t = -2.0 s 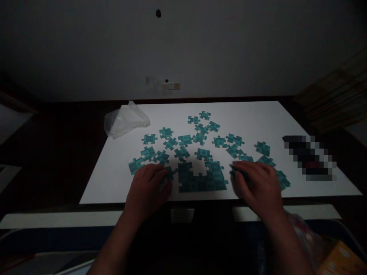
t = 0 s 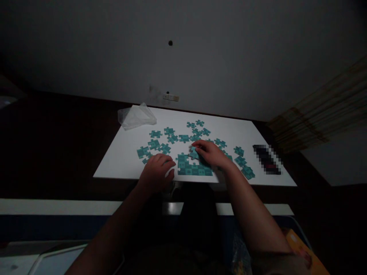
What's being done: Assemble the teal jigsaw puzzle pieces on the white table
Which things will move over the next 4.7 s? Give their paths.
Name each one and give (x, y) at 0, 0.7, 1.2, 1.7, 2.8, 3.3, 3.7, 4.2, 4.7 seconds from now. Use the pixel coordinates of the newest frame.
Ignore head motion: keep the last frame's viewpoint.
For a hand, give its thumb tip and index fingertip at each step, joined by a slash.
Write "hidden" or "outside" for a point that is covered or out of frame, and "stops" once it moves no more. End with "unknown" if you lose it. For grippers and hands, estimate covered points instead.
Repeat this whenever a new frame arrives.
assembled teal puzzle section: (194, 167) (194, 167) (194, 167) (194, 167) (194, 167) (194, 167) (194, 167) (195, 167) (195, 176)
left hand: (171, 169)/(175, 167) (192, 184)/(200, 176) (177, 171)/(183, 164) (177, 170)/(183, 165) (176, 169)/(183, 164) (175, 169)/(181, 164) (153, 160)/(156, 151) (164, 159)/(156, 147) (187, 186)/(190, 169)
right hand: (195, 149)/(190, 147) (194, 144)/(188, 143) (192, 144)/(187, 143) (185, 141)/(183, 136) (185, 142)/(184, 134) (185, 142)/(186, 137) (205, 161)/(199, 155) (201, 181)/(198, 167) (202, 182)/(196, 171)

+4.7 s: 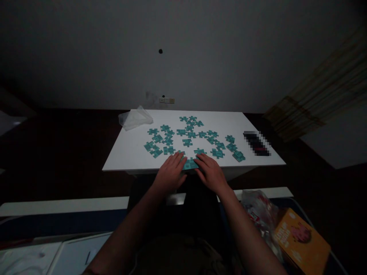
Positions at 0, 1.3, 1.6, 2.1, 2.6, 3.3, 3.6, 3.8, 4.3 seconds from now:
assembled teal puzzle section: (190, 164) (181, 171) (166, 173) (142, 175) (126, 172) (137, 161) (135, 161) stops
left hand: (184, 174)/(186, 159) (172, 175)/(178, 167) (154, 179)/(163, 170) (128, 181)/(141, 170) (110, 179)/(125, 167) (133, 170)/(139, 157) (153, 171)/(154, 157) (151, 170)/(153, 156) (150, 168)/(152, 155)
right hand: (197, 169)/(192, 160) (194, 174)/(181, 165) (179, 177)/(166, 168) (153, 177)/(144, 170) (134, 175)/(126, 168) (148, 154)/(144, 148) (158, 147)/(154, 145) (169, 148)/(168, 147) (172, 146)/(163, 147)

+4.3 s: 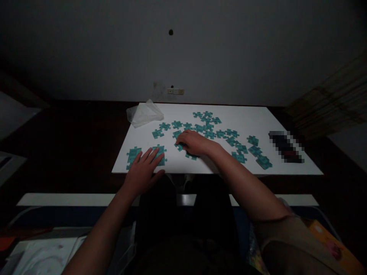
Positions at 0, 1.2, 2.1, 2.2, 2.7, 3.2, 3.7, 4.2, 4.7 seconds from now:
small stack of teal puzzle pieces: hidden hidden (255, 151) (255, 150) (255, 148) (260, 142) (211, 156) (198, 157) (200, 162)
left hand: (161, 170)/(163, 155) (200, 146)/(188, 132) (249, 157)/(246, 144) (247, 155)/(247, 147) (244, 152)/(250, 144) (256, 145)/(245, 146) (207, 150)/(205, 154) (200, 161)/(196, 153) (203, 161)/(199, 155)
right hand: (185, 146)/(175, 146) (240, 151)/(245, 143) (253, 163)/(255, 149) (251, 161)/(253, 149) (258, 163)/(261, 148) (272, 156)/(272, 150) (218, 148)/(217, 147) (208, 150)/(207, 148) (211, 155)/(209, 148)

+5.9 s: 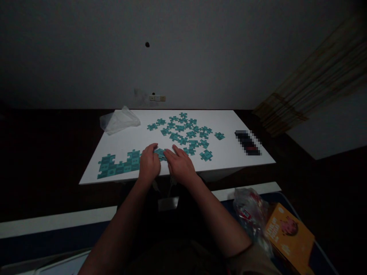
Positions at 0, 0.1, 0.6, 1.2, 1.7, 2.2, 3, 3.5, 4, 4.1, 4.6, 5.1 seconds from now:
teal puzzle piece: (206, 155) (206, 155) (205, 159) (183, 167) hidden hidden hidden hidden hidden hidden hidden hidden
teal puzzle piece: (190, 151) (190, 151) (190, 151) (190, 151) (190, 158) (190, 165) hidden hidden hidden hidden hidden hidden
teal puzzle piece: (204, 144) (204, 144) (204, 144) (204, 144) (204, 144) (204, 144) (204, 144) (204, 144) (204, 144) (203, 143) (193, 166) (189, 155)
handful of teal puzzle pieces: hidden hidden hidden hidden hidden (170, 153) (175, 156) (177, 155) (189, 155) (190, 154) (183, 151) (186, 155)
left hand: (155, 153)/(158, 145) (158, 153)/(161, 146) (166, 156)/(170, 152) (180, 157)/(177, 153) (186, 152)/(186, 150) (175, 150)/(174, 147) (183, 153)/(181, 152) (185, 152)/(180, 150) (195, 150)/(191, 143) (195, 152)/(191, 143) (189, 149)/(186, 143) (194, 149)/(190, 145)
right hand: (170, 162)/(162, 153) (170, 164)/(162, 154) (204, 170)/(201, 157) (186, 168)/(175, 160) (185, 153)/(181, 149) (193, 176)/(184, 173) (187, 161)/(187, 151) (195, 173)/(185, 167) (198, 150)/(190, 146) (199, 149)/(196, 144) (197, 177)/(188, 176) (198, 151)/(192, 152)

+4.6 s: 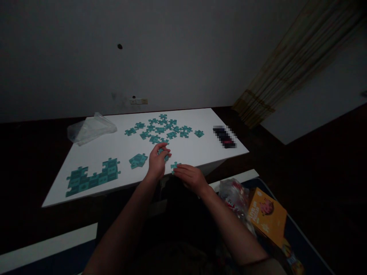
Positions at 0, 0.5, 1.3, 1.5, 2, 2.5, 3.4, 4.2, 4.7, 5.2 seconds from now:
teal puzzle piece: (175, 167) (169, 157) hidden hidden hidden hidden hidden hidden hidden hidden
teal puzzle piece: (199, 134) (199, 134) (189, 150) (173, 157) hidden hidden hidden hidden hidden hidden
handful of teal puzzle pieces: (163, 154) (166, 157) (141, 161) (142, 160) (141, 163) (143, 162) (144, 163) (148, 162) (140, 163) (137, 165)
teal puzzle piece: hidden hidden hidden hidden hidden hidden (128, 164) (108, 153) (104, 154) (104, 154)
left hand: (168, 150)/(165, 145) (172, 150)/(169, 146) (146, 171)/(135, 161) (146, 168)/(137, 161) (131, 159)/(132, 150) (137, 168)/(138, 158) (123, 171)/(133, 158) (103, 161)/(112, 149) (135, 157)/(134, 152) (134, 158)/(130, 154)
right hand: (179, 177)/(171, 177) (177, 151)/(171, 153) (189, 152)/(187, 145) (175, 160)/(170, 153) (155, 158)/(152, 157) (144, 168)/(148, 156) (155, 163)/(151, 154) (155, 159)/(154, 156) (136, 156)/(142, 152) (134, 155)/(135, 155)

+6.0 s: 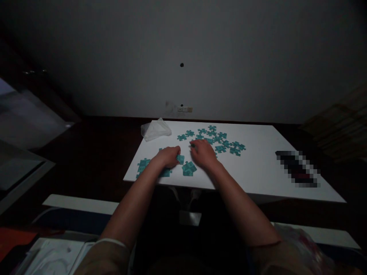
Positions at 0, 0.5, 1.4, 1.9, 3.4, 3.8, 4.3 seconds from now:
handful of teal puzzle pieces: (189, 169) (190, 170) (191, 163) (193, 162) (189, 167) stops
left hand: (176, 162)/(178, 157) (186, 165)/(189, 163) (196, 156)/(192, 149) (195, 152)/(192, 147) (220, 158)/(215, 152) (217, 159)/(213, 155) (223, 158)/(215, 152)
right hand: (193, 149)/(189, 144) (182, 143)/(179, 138) (190, 158)/(185, 151) (203, 151)/(199, 145) (218, 154)/(214, 151) (222, 161)/(217, 152) (221, 156)/(219, 153)

